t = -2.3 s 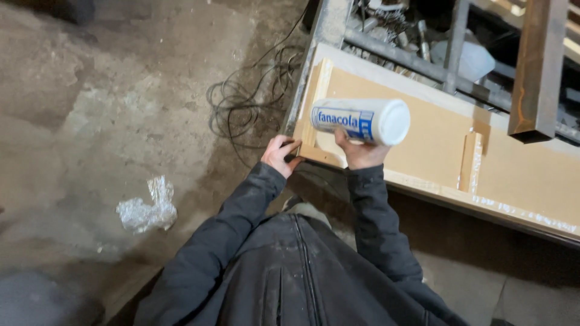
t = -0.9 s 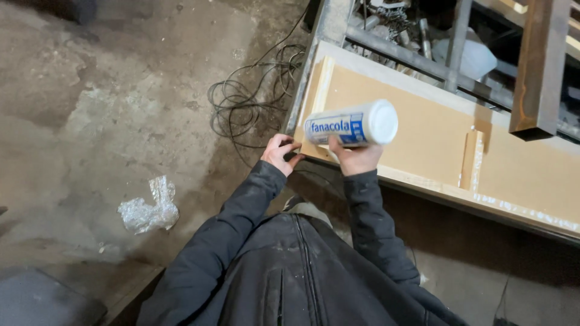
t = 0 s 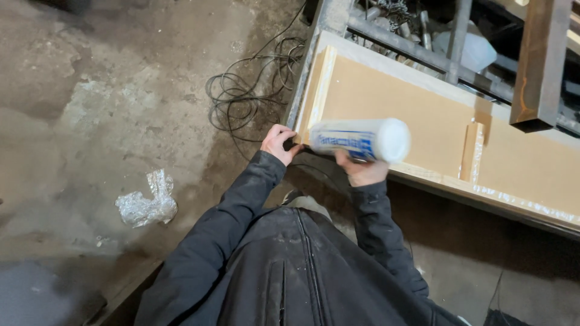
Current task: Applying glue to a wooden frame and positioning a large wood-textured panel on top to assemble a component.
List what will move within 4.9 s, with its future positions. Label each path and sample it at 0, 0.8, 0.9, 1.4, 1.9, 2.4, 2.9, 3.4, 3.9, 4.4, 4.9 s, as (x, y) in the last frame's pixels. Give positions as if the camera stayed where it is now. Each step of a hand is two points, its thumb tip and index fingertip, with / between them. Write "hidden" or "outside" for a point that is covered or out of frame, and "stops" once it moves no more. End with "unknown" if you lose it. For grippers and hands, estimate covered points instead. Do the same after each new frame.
large white uncapped Fanacola glue bottle: (358, 139) (392, 157) (373, 152) (391, 158) (395, 157) (407, 156) (413, 157) (412, 157) (413, 146) (439, 159) (441, 156)
right hand: (339, 152)/(366, 131) (382, 164)/(400, 145) (369, 162)/(388, 143) (369, 165)/(402, 145) (374, 167)/(400, 146) (384, 165)/(413, 153) (394, 166)/(418, 154) (393, 168)/(423, 152) (391, 159)/(412, 144) (412, 165)/(431, 155) (418, 168)/(439, 156)

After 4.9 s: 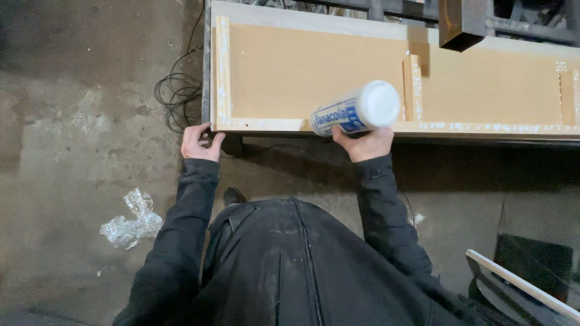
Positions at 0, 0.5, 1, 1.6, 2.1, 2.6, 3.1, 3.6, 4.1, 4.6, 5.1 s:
large white uncapped Fanacola glue bottle: (355, 110) (373, 117) (405, 118) (445, 126) (449, 132) (396, 135) (419, 132) (449, 132) (439, 160) (445, 164) outside
left hand: (222, 138)/(208, 127) (219, 137)/(207, 128) (220, 138)/(208, 127) (215, 140)/(204, 131) (205, 144)/(195, 134) (215, 143)/(204, 133) (217, 144)/(206, 134) (211, 146)/(201, 137) (263, 175)/(258, 174) (431, 195)/(441, 146) (560, 89)/outside
right hand: (335, 130)/(355, 110) (350, 130)/(371, 114) (382, 131)/(405, 120) (418, 136)/(448, 125) (419, 136)/(448, 126) (371, 144)/(396, 124) (392, 142)/(417, 127) (418, 135)/(449, 126) (451, 169)/(425, 156) (447, 179)/(409, 162) (528, 166)/(502, 160)

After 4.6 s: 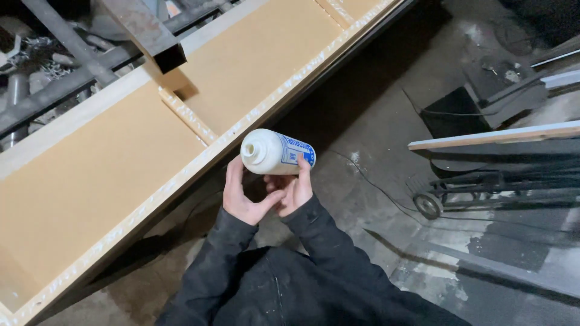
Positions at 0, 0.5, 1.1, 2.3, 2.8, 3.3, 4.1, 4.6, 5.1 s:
large white uncapped Fanacola glue bottle: (278, 153) outside outside outside outside outside outside hidden hidden
left hand: (281, 191)/(247, 152) (306, 30)/outside outside outside outside outside outside outside outside
right hand: (302, 156)/(271, 162) (354, 95)/(335, 104) outside outside outside outside outside outside (562, 13)/(563, 20)

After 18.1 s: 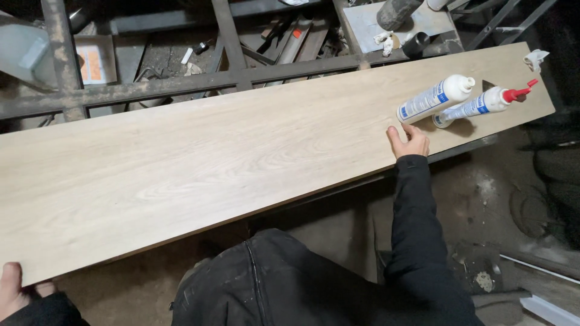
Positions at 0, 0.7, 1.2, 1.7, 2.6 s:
large light wood-textured panel: (195, 174) (194, 168) (200, 134) (202, 107) (213, 118)
left hand: (10, 273)/(18, 254) outside unknown
right hand: (390, 129)/(404, 125) (394, 117)/(406, 115) (412, 94)/(426, 89) unknown

